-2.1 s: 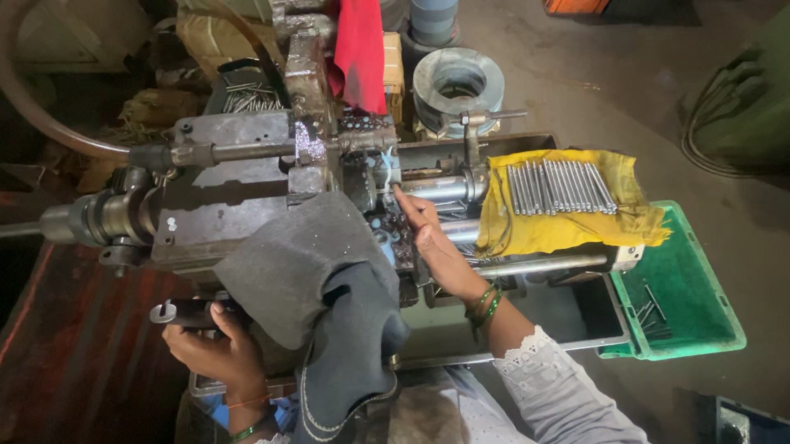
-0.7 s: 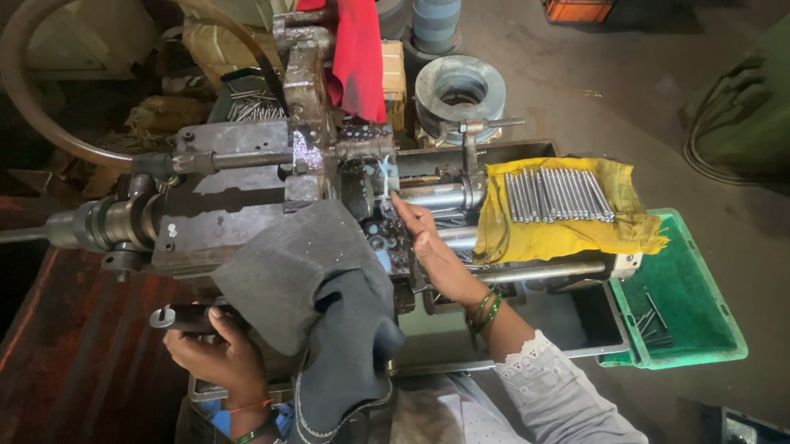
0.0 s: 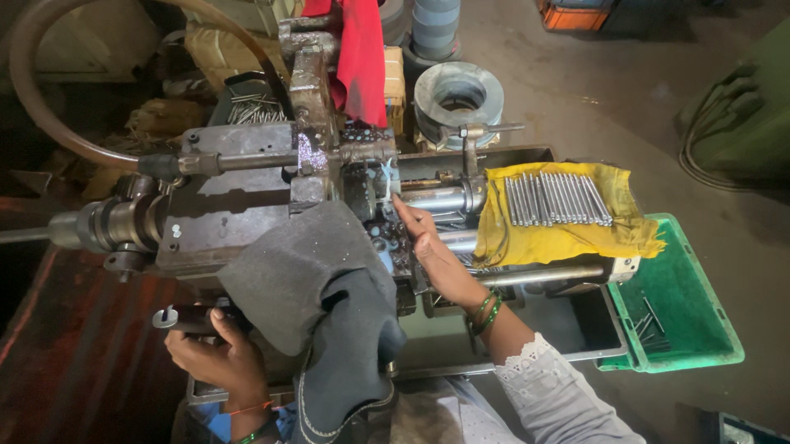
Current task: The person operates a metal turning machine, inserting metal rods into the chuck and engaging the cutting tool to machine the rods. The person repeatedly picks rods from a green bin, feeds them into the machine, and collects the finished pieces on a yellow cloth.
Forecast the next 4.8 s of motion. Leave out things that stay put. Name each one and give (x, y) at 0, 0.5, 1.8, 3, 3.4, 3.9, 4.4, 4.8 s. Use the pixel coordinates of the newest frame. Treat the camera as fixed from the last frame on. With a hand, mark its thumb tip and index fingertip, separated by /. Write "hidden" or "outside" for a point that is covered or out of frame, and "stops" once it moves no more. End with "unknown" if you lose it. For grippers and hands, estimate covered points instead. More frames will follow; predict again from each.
left hand: (218, 308)/(192, 316) (217, 308)/(191, 314) (219, 310)/(193, 317) (341, 344)/(321, 339) (357, 370)/(337, 363) (403, 393)/(391, 383) (498, 422)/(487, 407) (502, 417)/(492, 401)
right hand: (422, 237)/(395, 201) (424, 235)/(395, 201) (425, 238)/(396, 200) (684, 256)/(679, 249) (594, 281)/(584, 275) (610, 285)/(599, 273) (574, 277)/(571, 270) (597, 263)/(597, 266)

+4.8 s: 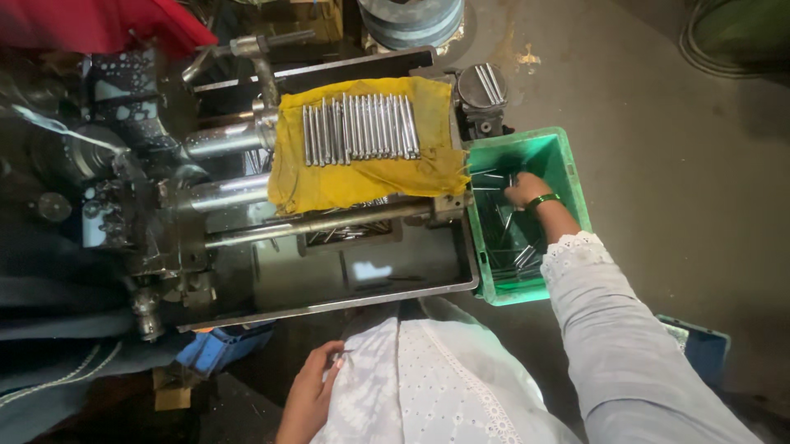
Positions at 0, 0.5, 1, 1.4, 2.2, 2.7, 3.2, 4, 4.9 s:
small bunch of steel rods: (510, 185) (486, 187) (496, 177) (538, 99) (330, 85) (325, 109) hidden hidden hidden
steel rod: hidden hidden hidden hidden hidden hidden (133, 155) (153, 143) (171, 139)
left hand: (341, 361)/(340, 345) (347, 364)/(343, 345) (353, 353)/(351, 340) (333, 340)/(335, 325) (268, 345)/(276, 330) (255, 341)/(263, 329) (248, 358)/(255, 349) (158, 325)/(133, 315) (169, 297)/(135, 291)
right hand: (508, 191)/(512, 193) (499, 197)/(498, 195) (509, 179)/(511, 176) (559, 105)/(544, 100) (329, 97)/(339, 88) (311, 123)/(323, 90) (132, 155)/(154, 150) (144, 148)/(181, 156) (172, 131)/(177, 125)

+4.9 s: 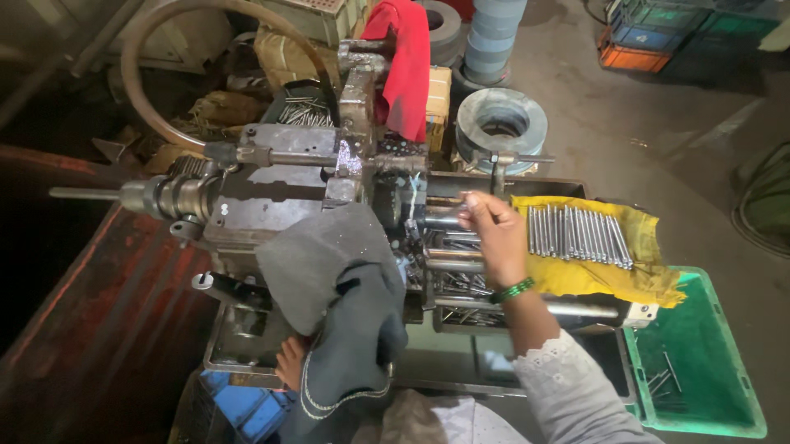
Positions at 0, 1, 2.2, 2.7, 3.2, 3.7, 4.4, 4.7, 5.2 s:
steel rod: (459, 206) (416, 210) (416, 213) (414, 214) (412, 214) (416, 211) hidden hidden hidden
left hand: (311, 335)/(283, 322) (387, 410)/(381, 387) (404, 390)/(412, 378) (448, 387)/(460, 383) (450, 400)/(460, 393) (450, 381)/(457, 373) (444, 366)/(462, 355) (434, 371)/(450, 365) (429, 371)/(444, 356)
right hand: (471, 201)/(463, 197) (449, 226)/(424, 210) (453, 248)/(423, 218) (447, 249)/(422, 217) (445, 249)/(421, 218) (450, 248)/(425, 213) (626, 275)/(615, 251) (728, 316)/(717, 307) (627, 337)/(635, 333)

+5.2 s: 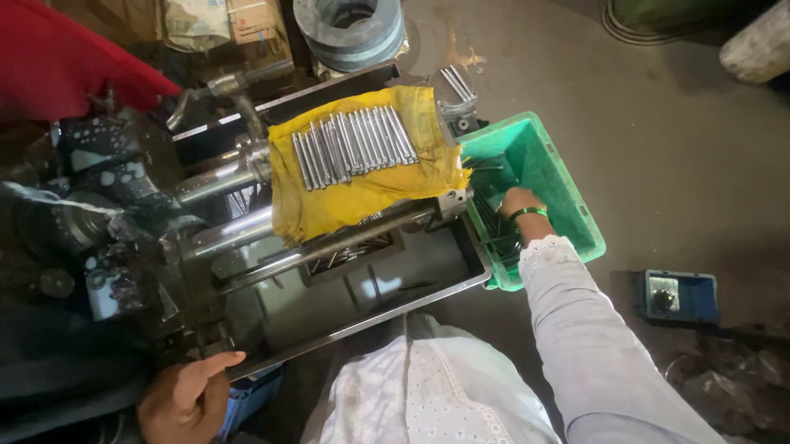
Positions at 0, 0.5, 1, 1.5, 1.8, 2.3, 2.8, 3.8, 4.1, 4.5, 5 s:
small bunch of steel rods: hidden hidden hidden (496, 170) (462, 108) (376, 150) (381, 138) hidden hidden hidden hidden
left hand: (224, 367)/(230, 349) (212, 366)/(222, 349) (221, 372)/(227, 354) (206, 366)/(219, 351) (211, 356)/(225, 341) (216, 359)/(224, 348) (220, 366)/(225, 353) (249, 373)/(255, 363) (266, 367)/(269, 354) (272, 369)/(277, 353) (254, 374)/(258, 364)
right hand: (502, 207)/(511, 199) (483, 191)/(488, 185) (481, 193)/(482, 191) (503, 160)/(499, 155) (479, 110)/(474, 104) (401, 162)/(363, 151) (370, 128)/(371, 96) (206, 193)/(196, 180) (206, 200)/(194, 187) (204, 204)/(192, 190) (199, 205)/(187, 191)

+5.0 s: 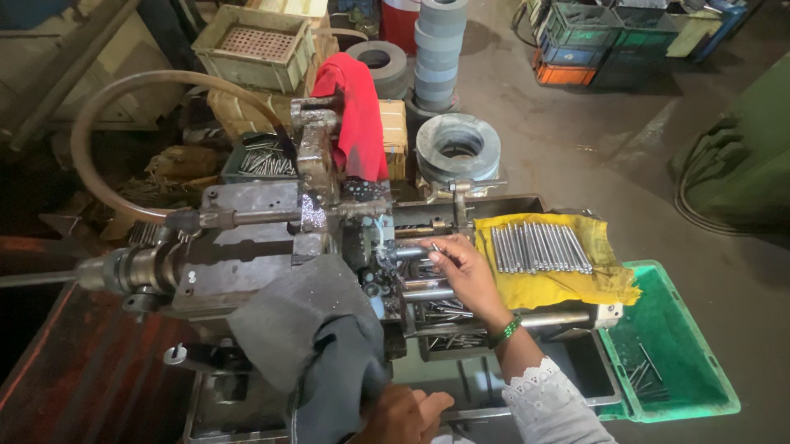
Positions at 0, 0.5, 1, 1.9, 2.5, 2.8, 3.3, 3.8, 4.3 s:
steel rod: (423, 247) (422, 249) (423, 248) (418, 242) (386, 243) (381, 244) (385, 244) (394, 245) (384, 245)
left hand: (436, 415)/(445, 404) (435, 412)/(444, 401) (437, 412)/(447, 400) outside/(450, 437) outside outside outside/(485, 442) (474, 442)/(472, 405) (441, 415)/(452, 390)
right hand: (433, 256)/(425, 244) (430, 259)/(422, 244) (430, 259)/(423, 245) (428, 250)/(424, 241) (392, 240)/(399, 244) (389, 242)/(394, 243) (389, 243)/(395, 247) (408, 243)/(415, 251) (392, 245)/(397, 250)

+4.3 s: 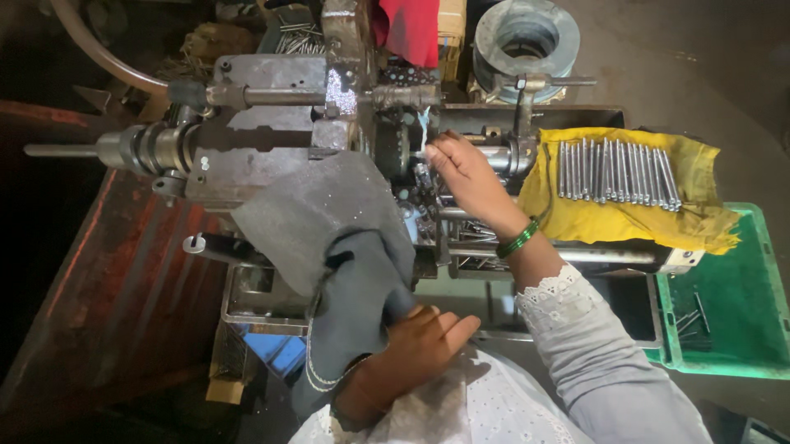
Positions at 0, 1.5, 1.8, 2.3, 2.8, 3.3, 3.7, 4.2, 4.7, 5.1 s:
left hand: (457, 339)/(472, 318) (459, 336)/(472, 315) (458, 332)/(471, 316) (462, 331)/(473, 312) (462, 327)/(473, 312) (462, 333)/(474, 314) (464, 329)/(470, 318) stops
right hand: (428, 154)/(434, 162) (449, 171)/(426, 145) (447, 195)/(434, 146) (453, 205)/(442, 149) stops

